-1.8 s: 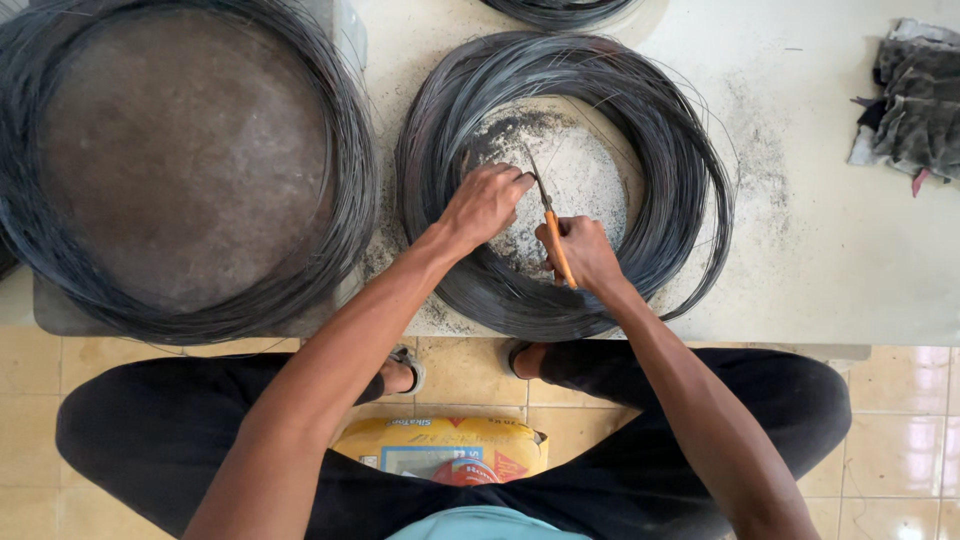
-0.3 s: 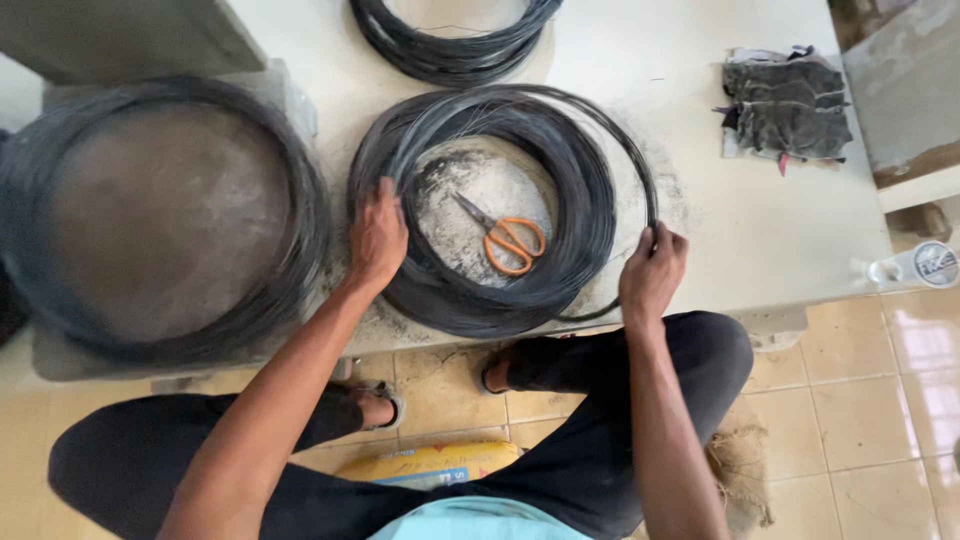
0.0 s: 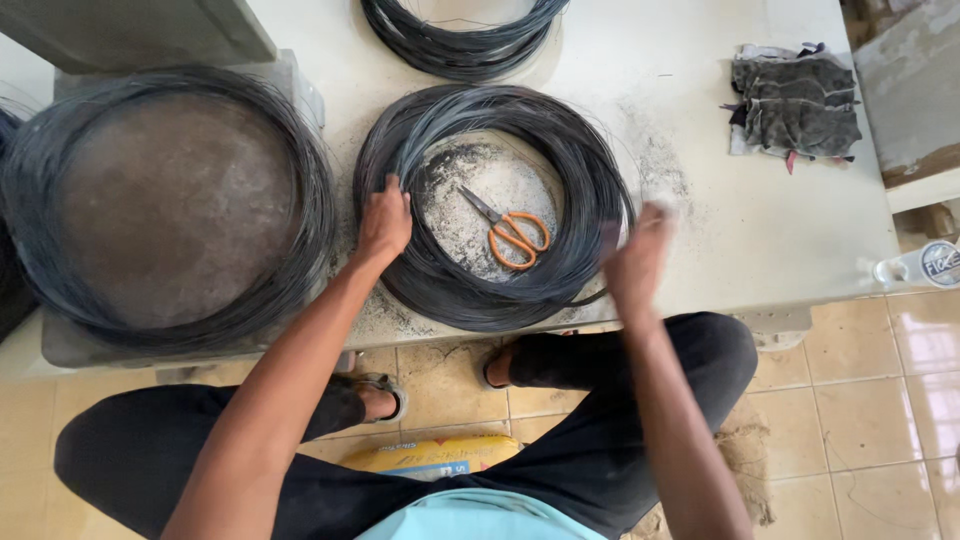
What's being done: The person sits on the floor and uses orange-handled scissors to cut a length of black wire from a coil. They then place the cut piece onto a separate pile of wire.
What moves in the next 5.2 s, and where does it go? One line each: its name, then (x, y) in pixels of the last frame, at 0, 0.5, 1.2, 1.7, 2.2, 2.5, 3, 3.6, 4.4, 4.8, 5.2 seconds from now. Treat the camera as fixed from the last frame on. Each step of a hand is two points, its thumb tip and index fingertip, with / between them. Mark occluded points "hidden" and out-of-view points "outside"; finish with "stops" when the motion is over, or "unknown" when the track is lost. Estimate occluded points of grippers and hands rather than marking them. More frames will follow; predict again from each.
small black wire coil: (518, 198) (522, 194) (566, 163) (562, 178) (607, 156) (727, 121) (713, 206) (733, 196) (726, 189) stops
left hand: (409, 196)/(401, 184) (487, 277)/(475, 215) (516, 237)/(506, 203) (497, 247)/(507, 232) (521, 231)/(529, 224) (588, 190)/(601, 201) (615, 234)/(643, 214) (507, 311)/(515, 288) (485, 299)/(480, 267) (489, 296)/(484, 265) (479, 310)/(478, 266)
right hand: (616, 220)/(644, 201) (481, 289)/(486, 270) (581, 266)/(529, 295) (638, 213)/(624, 227) (694, 218)/(683, 209) (792, 230)/(782, 215) (722, 292)/(719, 286) (759, 260)/(750, 264) (491, 313)/(490, 287) (505, 316)/(495, 285) (486, 317)/(480, 293)

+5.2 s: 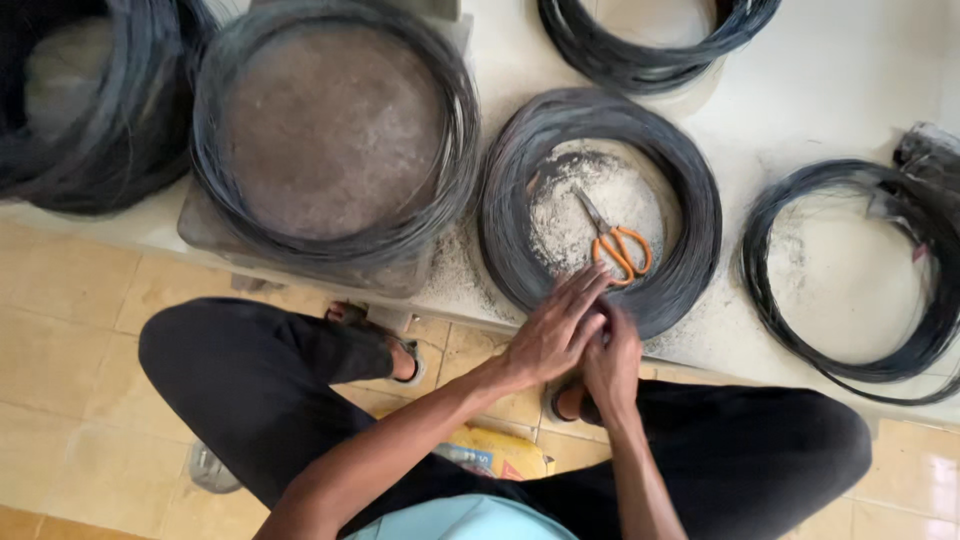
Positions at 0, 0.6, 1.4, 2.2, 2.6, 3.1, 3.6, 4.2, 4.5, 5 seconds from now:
left hand: (600, 319)/(615, 277) (480, 272)/(509, 229) (454, 275)/(489, 237) (497, 286)/(495, 243) (456, 263)/(399, 192) (433, 261)/(417, 210) (445, 272)/(409, 190) (453, 301)/(430, 236) (480, 323)/(481, 274) (497, 358)/(504, 316)
right hand: (589, 328)/(590, 302) (529, 305)/(519, 320) (528, 289)/(525, 286) (549, 316)/(544, 316) (483, 207)/(462, 229) (424, 161)/(446, 184) (472, 163)/(484, 208) (480, 244)/(476, 256) (485, 276)/(470, 280) (534, 322)/(515, 325)

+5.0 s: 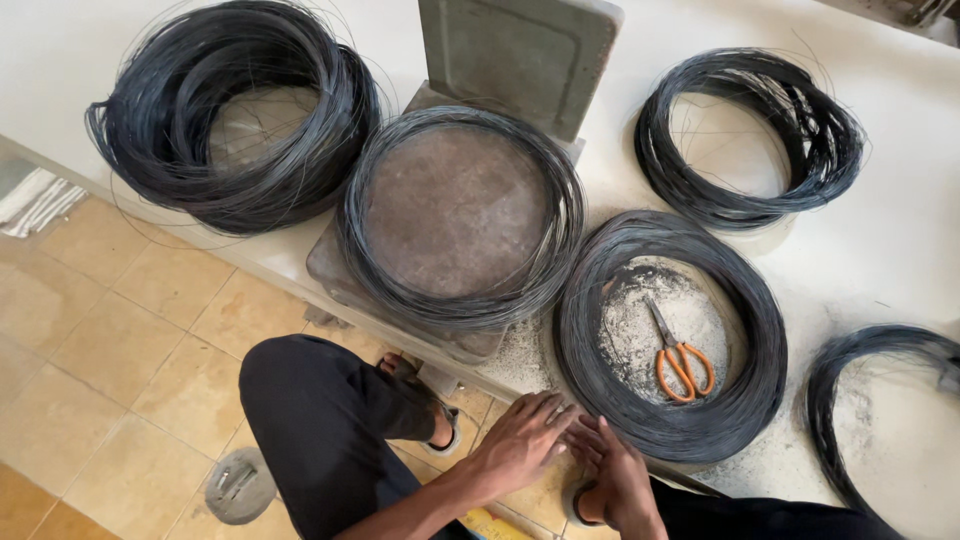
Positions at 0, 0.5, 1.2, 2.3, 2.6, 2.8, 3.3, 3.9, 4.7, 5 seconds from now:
thin black wire loop bundle: hidden hidden hidden (675, 330) (712, 325) (701, 327) (685, 330) (713, 332) (762, 350) (732, 326)
left hand: (562, 447)/(576, 407) (560, 441)/(577, 417) (571, 346)/(558, 350) (639, 346)/(621, 352) (707, 408)/(695, 386) (709, 466)/(708, 419) (690, 467)/(699, 461) (663, 305)/(673, 285) (705, 241)/(694, 247) (715, 228)/(712, 241)
right hand: (600, 420)/(577, 418) (617, 416)/(615, 414) (640, 395)/(645, 387) (781, 371)/(792, 380) (804, 366)/(835, 345) (810, 367)/(870, 365) (763, 370)/(769, 380) (831, 360)/(813, 368) (903, 400)/(885, 415) (850, 382)/(944, 379)

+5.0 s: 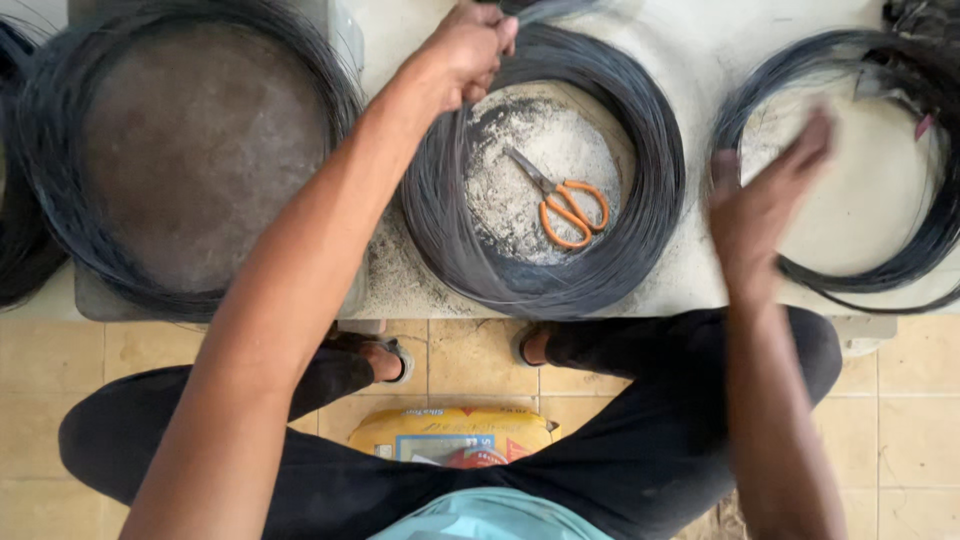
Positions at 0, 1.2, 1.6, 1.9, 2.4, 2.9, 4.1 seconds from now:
thin black wire loop bundle: (578, 150) (579, 147) (613, 161) (656, 146) (603, 176) (635, 137) (625, 158)
right hand: (725, 155)/(817, 109) (593, 240)/(596, 263) (624, 198)/(628, 200) (881, 151)/(892, 147) (768, 211)/(735, 213) (842, 190)/(793, 208) (765, 201)/(738, 219)

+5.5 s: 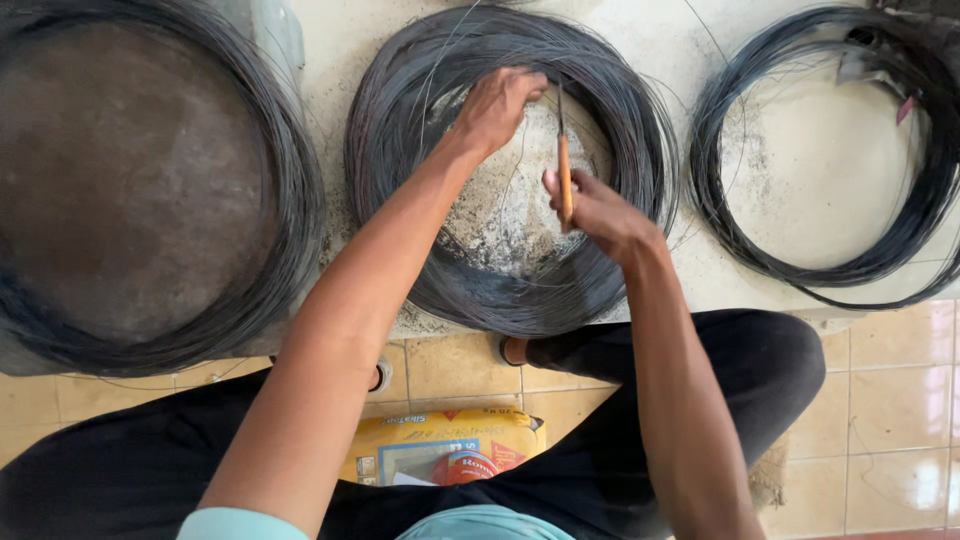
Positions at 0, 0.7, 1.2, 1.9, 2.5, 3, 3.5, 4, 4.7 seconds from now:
orange-handled scissors: (564, 158) (557, 137) (548, 138) (547, 191) (532, 203) stops
thin black wire loop bundle: (533, 180) (523, 182) (524, 186) (524, 184) (545, 173) (551, 201) (551, 221) (578, 199) (584, 164)
left hand: (535, 95)/(548, 87) (513, 108)/(548, 107) (510, 108)/(536, 110) (522, 106)/(536, 101) (533, 85)/(549, 32) (533, 150)/(535, 148) (412, 184)/(440, 164) (596, 373)/(602, 298) (546, 321)/(564, 302)
right hand: (538, 180)/(549, 180) (539, 147)/(532, 167) (527, 155)/(530, 172) (538, 195)/(553, 210) (656, 153)/(742, 139) (685, 191)/(718, 183) (677, 219)/(684, 225) (738, 204)/(718, 213) (755, 207)/(753, 199)

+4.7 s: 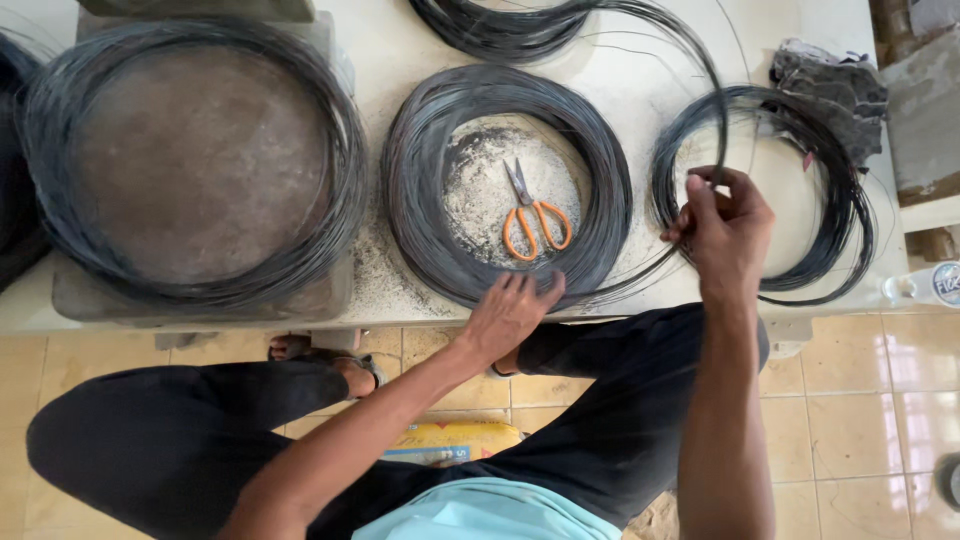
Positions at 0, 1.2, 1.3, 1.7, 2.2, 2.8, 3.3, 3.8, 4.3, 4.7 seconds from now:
thin black wire loop bundle: (578, 153) (635, 27) (631, 17) (621, 25) (541, 133) (572, 118) (635, 94) (588, 131) (613, 186) (645, 134)
left hand: (544, 293)/(559, 276) (508, 117)/(537, 109) (507, 101)/(534, 86) (475, 105)/(513, 105) (479, 250)/(484, 254) (488, 234)/(497, 235) (543, 248)/(560, 236) (508, 201)/(480, 189) (465, 105)/(451, 83) (486, 23)/(476, 35)
right hand: (695, 178)/(694, 175) outside outside outside/(824, 11) (658, 211)/(646, 211) (697, 190)/(683, 184) (815, 112)/(791, 115) (759, 169)/(723, 193) (805, 211)/(760, 227) (919, 130)/(838, 152)

